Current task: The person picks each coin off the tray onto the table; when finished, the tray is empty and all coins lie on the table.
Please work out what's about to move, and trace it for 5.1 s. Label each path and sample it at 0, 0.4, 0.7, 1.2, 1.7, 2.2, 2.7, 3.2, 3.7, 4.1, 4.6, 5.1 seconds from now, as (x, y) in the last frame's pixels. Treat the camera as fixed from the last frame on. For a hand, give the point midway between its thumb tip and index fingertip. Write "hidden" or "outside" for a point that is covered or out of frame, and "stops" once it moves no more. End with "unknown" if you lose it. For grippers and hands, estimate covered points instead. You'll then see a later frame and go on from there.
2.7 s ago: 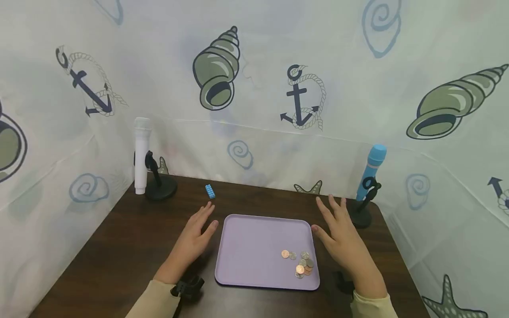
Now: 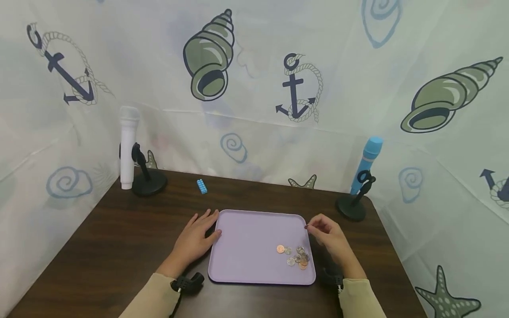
copper coin: (306, 227) (330, 226) (333, 224) (323, 232) (318, 233) (317, 229) stops
silver coin: (305, 258) (305, 258) (305, 258) (305, 258) (305, 258) (305, 258) (305, 258) (305, 256) (304, 253) (303, 251) (334, 224) (327, 226)
right hand: (303, 228) (325, 224) (327, 223) (318, 229) (313, 230) (316, 224) (296, 243) (295, 249) (297, 254) (298, 247) (328, 224) (322, 226)

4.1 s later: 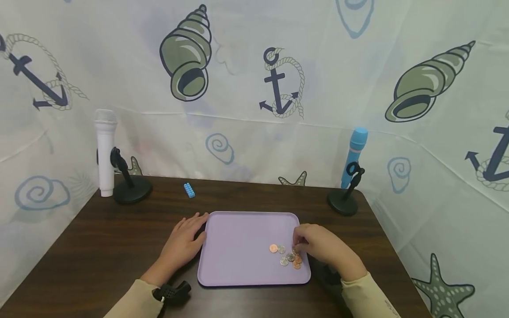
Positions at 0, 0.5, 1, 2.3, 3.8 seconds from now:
silver coin: (295, 250) (325, 219) (319, 222) (317, 227) (316, 226)
right hand: (290, 246) (319, 220) (314, 223) (312, 226) (283, 251)

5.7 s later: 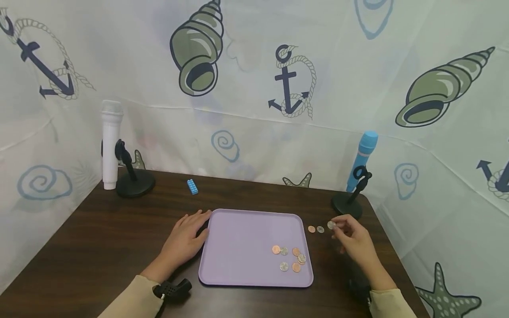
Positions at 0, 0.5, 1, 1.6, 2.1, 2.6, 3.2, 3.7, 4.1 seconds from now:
right hand: (324, 225) (330, 227) (326, 229) (324, 231) (325, 231) (325, 229) (324, 231) (327, 227) (305, 236)

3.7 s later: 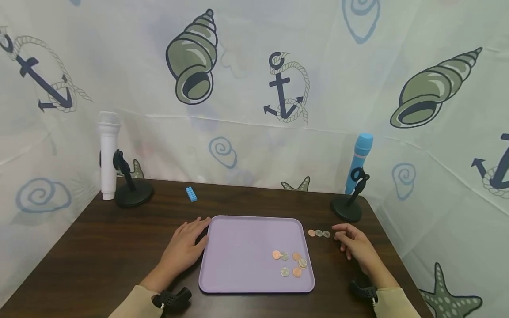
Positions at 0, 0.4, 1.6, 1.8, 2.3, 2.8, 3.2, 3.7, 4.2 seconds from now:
silver coin: (302, 262) (302, 262) hidden hidden (330, 228) (342, 233) (343, 231) (340, 233) (335, 234)
right hand: (327, 230) (304, 240) (293, 259) (293, 257) (323, 228) (336, 230) (337, 230) (335, 231) (330, 233)

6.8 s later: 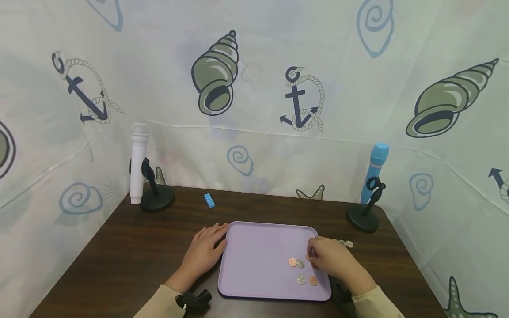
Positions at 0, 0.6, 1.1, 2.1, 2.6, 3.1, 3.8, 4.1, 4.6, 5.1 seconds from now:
copper coin: (309, 257) (310, 246) (343, 232) (370, 238) (367, 241) (358, 242) stops
right hand: (303, 258) (303, 248) (337, 234) (364, 237) (359, 239) (352, 241) (350, 241) (354, 239) (335, 232) (302, 262)

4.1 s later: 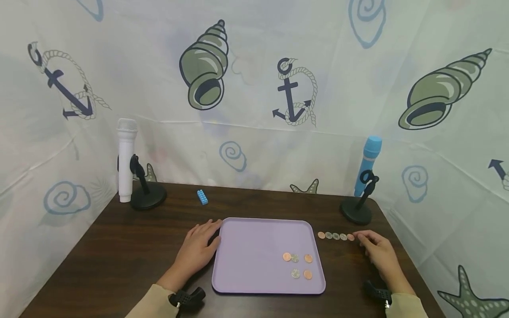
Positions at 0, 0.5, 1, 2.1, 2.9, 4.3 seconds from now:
copper coin: (309, 258) (309, 258) (309, 258) (338, 245) (330, 243) (322, 245)
right hand: (349, 233) (329, 227) (297, 258) (329, 239) (326, 240) (317, 245)

